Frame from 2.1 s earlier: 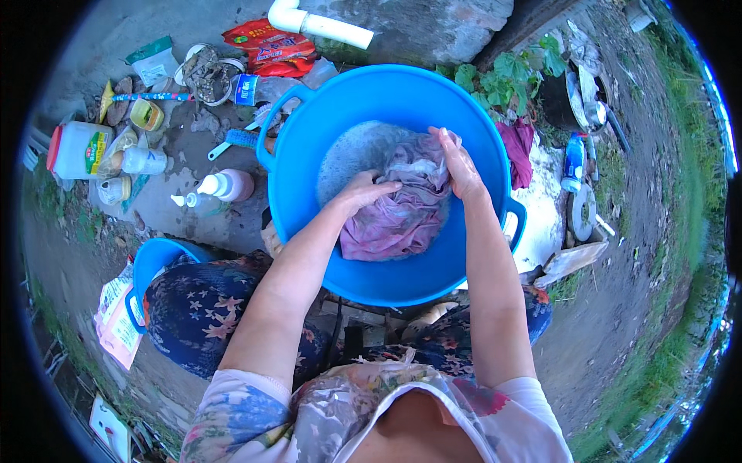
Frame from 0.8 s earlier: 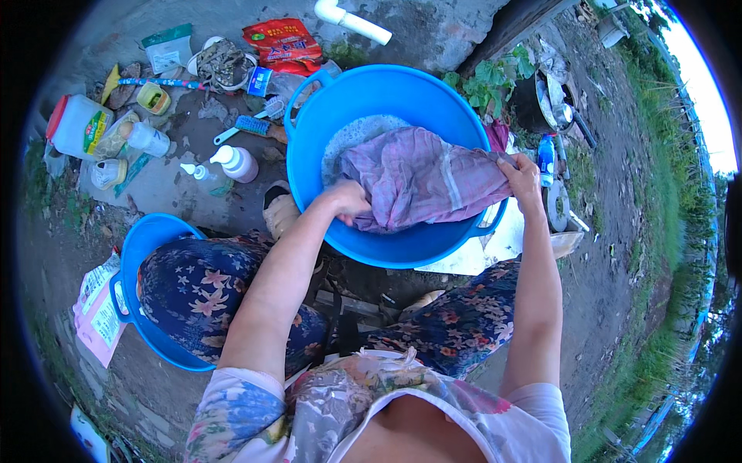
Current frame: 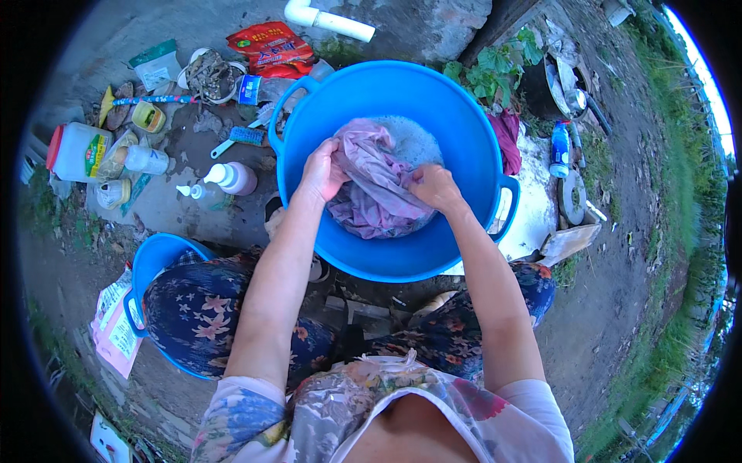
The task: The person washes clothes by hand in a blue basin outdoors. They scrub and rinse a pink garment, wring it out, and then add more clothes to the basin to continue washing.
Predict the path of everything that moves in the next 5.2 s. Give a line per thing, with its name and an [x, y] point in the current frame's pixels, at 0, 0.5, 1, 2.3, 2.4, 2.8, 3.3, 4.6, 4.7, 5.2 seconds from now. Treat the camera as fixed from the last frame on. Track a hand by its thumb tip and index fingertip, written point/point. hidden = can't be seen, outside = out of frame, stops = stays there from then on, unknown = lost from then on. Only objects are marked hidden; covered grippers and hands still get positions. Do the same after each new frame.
pink plaid garment: [374, 183] [395, 167] [391, 186] [384, 183] [386, 189] [393, 192] [375, 213] [374, 211] [386, 204] [377, 222]
left hand: [338, 141]/[353, 139] [331, 124]/[343, 117] [357, 171]/[323, 174] [379, 180]/[352, 151] [377, 183]/[370, 164] [403, 216]/[379, 170] [392, 210]/[368, 178] [393, 206]/[369, 172] [398, 211]/[370, 172] [400, 207]/[370, 173]
right hand: [408, 183]/[415, 176] [452, 152]/[466, 153] [420, 180]/[433, 167] [389, 209]/[388, 193] [419, 185]/[425, 181] [403, 155]/[412, 147] [360, 173]/[372, 164] [378, 153]/[385, 148] [392, 148]/[395, 146] [377, 148]/[385, 146]

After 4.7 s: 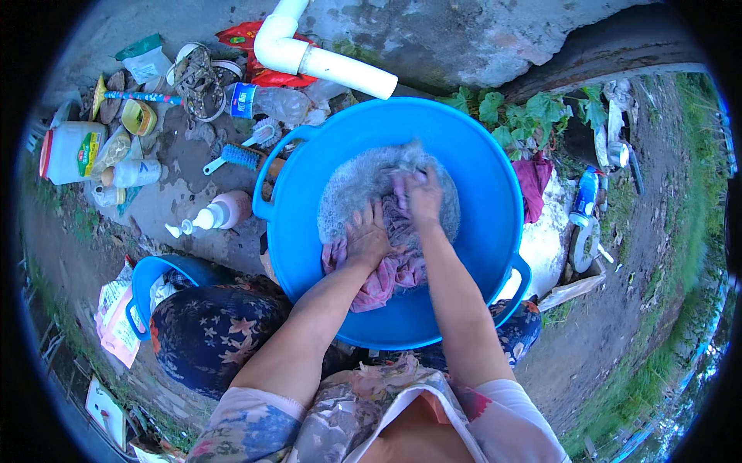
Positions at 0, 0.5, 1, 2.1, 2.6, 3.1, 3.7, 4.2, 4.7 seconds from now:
pink plaid garment: [388, 243] [376, 258] [374, 264] [370, 265] [374, 263] [396, 244] [376, 242] [405, 236] [398, 224]
left hand: [400, 249]/[376, 201] [403, 244]/[376, 200] [394, 236]/[378, 198] [377, 236]/[367, 207] [373, 228]/[361, 207] [391, 230]/[375, 211] [366, 204]/[363, 194] [393, 167]/[395, 168] [401, 233]/[377, 183]
right hand: [403, 183]/[408, 179] [387, 177]/[396, 174] [381, 193]/[385, 190] [372, 213]/[379, 210] [379, 224]/[389, 221] [430, 177]/[438, 169] [425, 239]/[433, 224] [469, 210]/[456, 198] [427, 165]/[451, 159]

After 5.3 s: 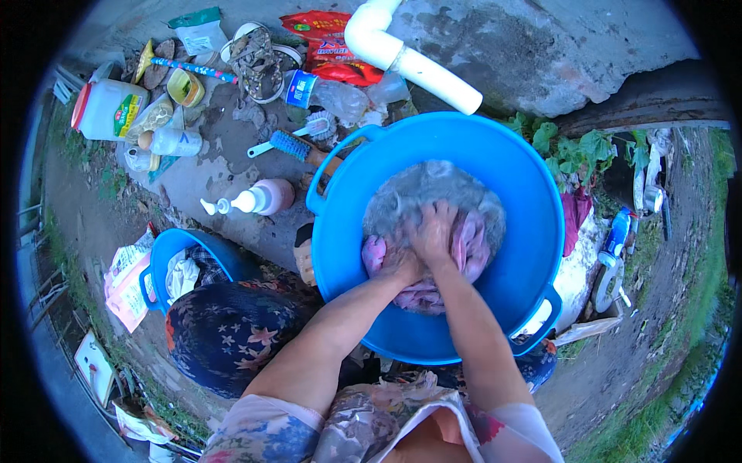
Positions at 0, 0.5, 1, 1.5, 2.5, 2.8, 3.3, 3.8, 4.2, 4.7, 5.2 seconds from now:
pink plaid garment: [429, 260] [427, 261] [426, 268] [432, 246] [419, 255] [420, 254] [428, 254] [436, 263] [416, 258] [435, 250] [425, 235]
left hand: [433, 268]/[421, 223] [424, 268]/[412, 227] [426, 274]/[412, 238] [431, 253]/[417, 217] [421, 260]/[414, 210] [420, 261]/[411, 212] [423, 260]/[421, 225] [456, 275]/[461, 233] [432, 221]/[429, 214] [444, 245]/[448, 219] [432, 191]/[420, 190]
right hand: [406, 222]/[421, 213] [416, 247]/[419, 228] [433, 239]/[436, 215] [455, 205]/[469, 181] [440, 248]/[451, 239] [420, 215]/[431, 206] [404, 228]/[418, 223] [449, 267]/[462, 257] [433, 234]/[444, 228] [427, 254]/[442, 235] [440, 191]/[442, 193]

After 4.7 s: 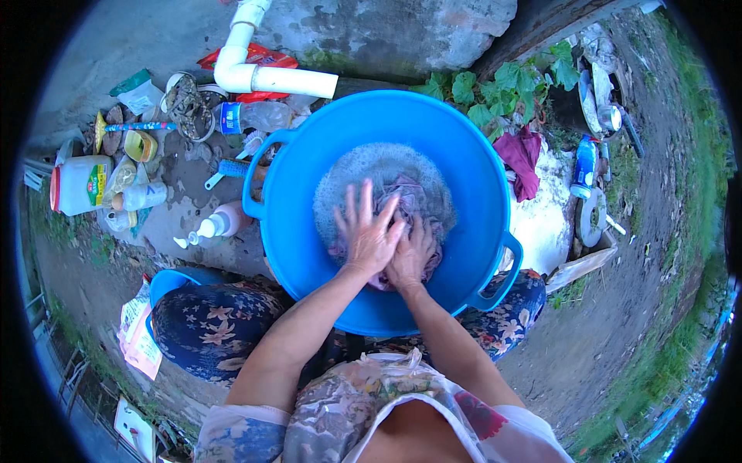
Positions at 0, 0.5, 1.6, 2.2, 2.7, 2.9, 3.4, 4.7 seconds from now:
pink plaid garment: [394, 229] [387, 218] [400, 225] [385, 242] [385, 238] [386, 242] [394, 224] [376, 237]
left hand: [399, 222]/[396, 197] [382, 174]/[372, 177] [413, 191]/[409, 176] [372, 214]/[367, 207] [401, 234]/[397, 212] [386, 230]/[381, 212] [413, 206]/[404, 201] [388, 244]/[387, 223]
right hand: [390, 234]/[401, 213] [391, 172]/[395, 174] [430, 175]/[422, 180] [383, 217]/[391, 203] [405, 232]/[416, 214] [387, 229]/[396, 209] [426, 190]/[425, 188] [383, 242]/[393, 227]

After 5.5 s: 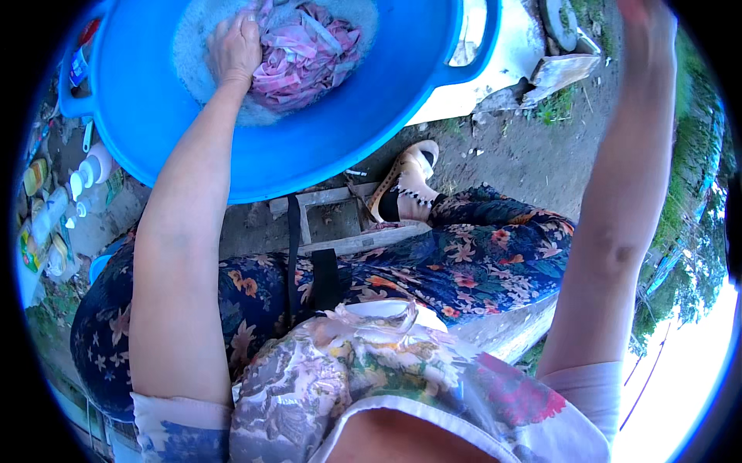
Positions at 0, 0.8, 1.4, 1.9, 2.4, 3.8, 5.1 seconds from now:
pink plaid garment: [301, 56] [312, 55] [316, 87] [294, 76] [306, 105] [288, 102] [288, 94]
left hand: [251, 20]/[247, 12] outside [281, 47]/[281, 33] [329, 23]/outside [280, 55]/[277, 53] [316, 57]/[293, 31] [297, 57]/[286, 58]

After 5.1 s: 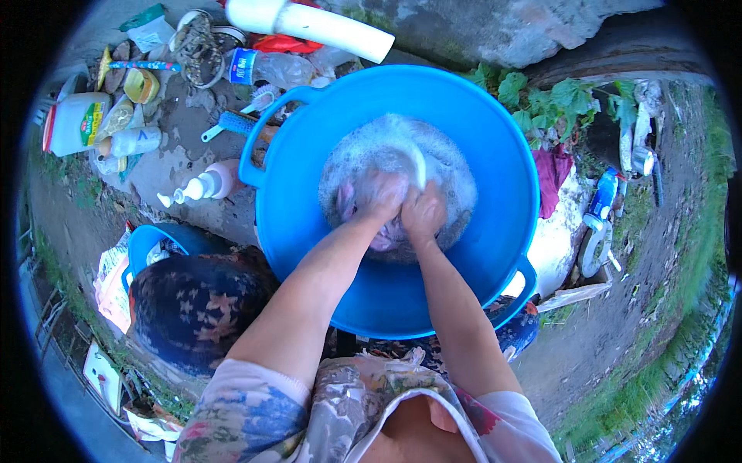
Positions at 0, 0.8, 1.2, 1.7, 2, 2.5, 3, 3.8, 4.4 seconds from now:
pink plaid garment: [380, 218] [388, 225] [395, 213] [390, 232] [410, 220] [389, 237] [400, 224] [397, 222] [394, 235]
left hand: [398, 194]/[391, 188] [391, 204]/[384, 184] [449, 231]/[451, 204] [396, 196]/[392, 186] [438, 215]/[437, 195] [386, 206]/[383, 190] [449, 229]/[453, 203] [434, 208]/[432, 193] [400, 213]/[401, 201]
right hand: [409, 187]/[418, 183] [398, 209]/[406, 207] [423, 214]/[434, 203] [402, 200]/[414, 195] [451, 184]/[446, 182] [392, 215]/[405, 203] [435, 205]/[444, 197] [448, 182]/[434, 186] [410, 206]/[422, 203]

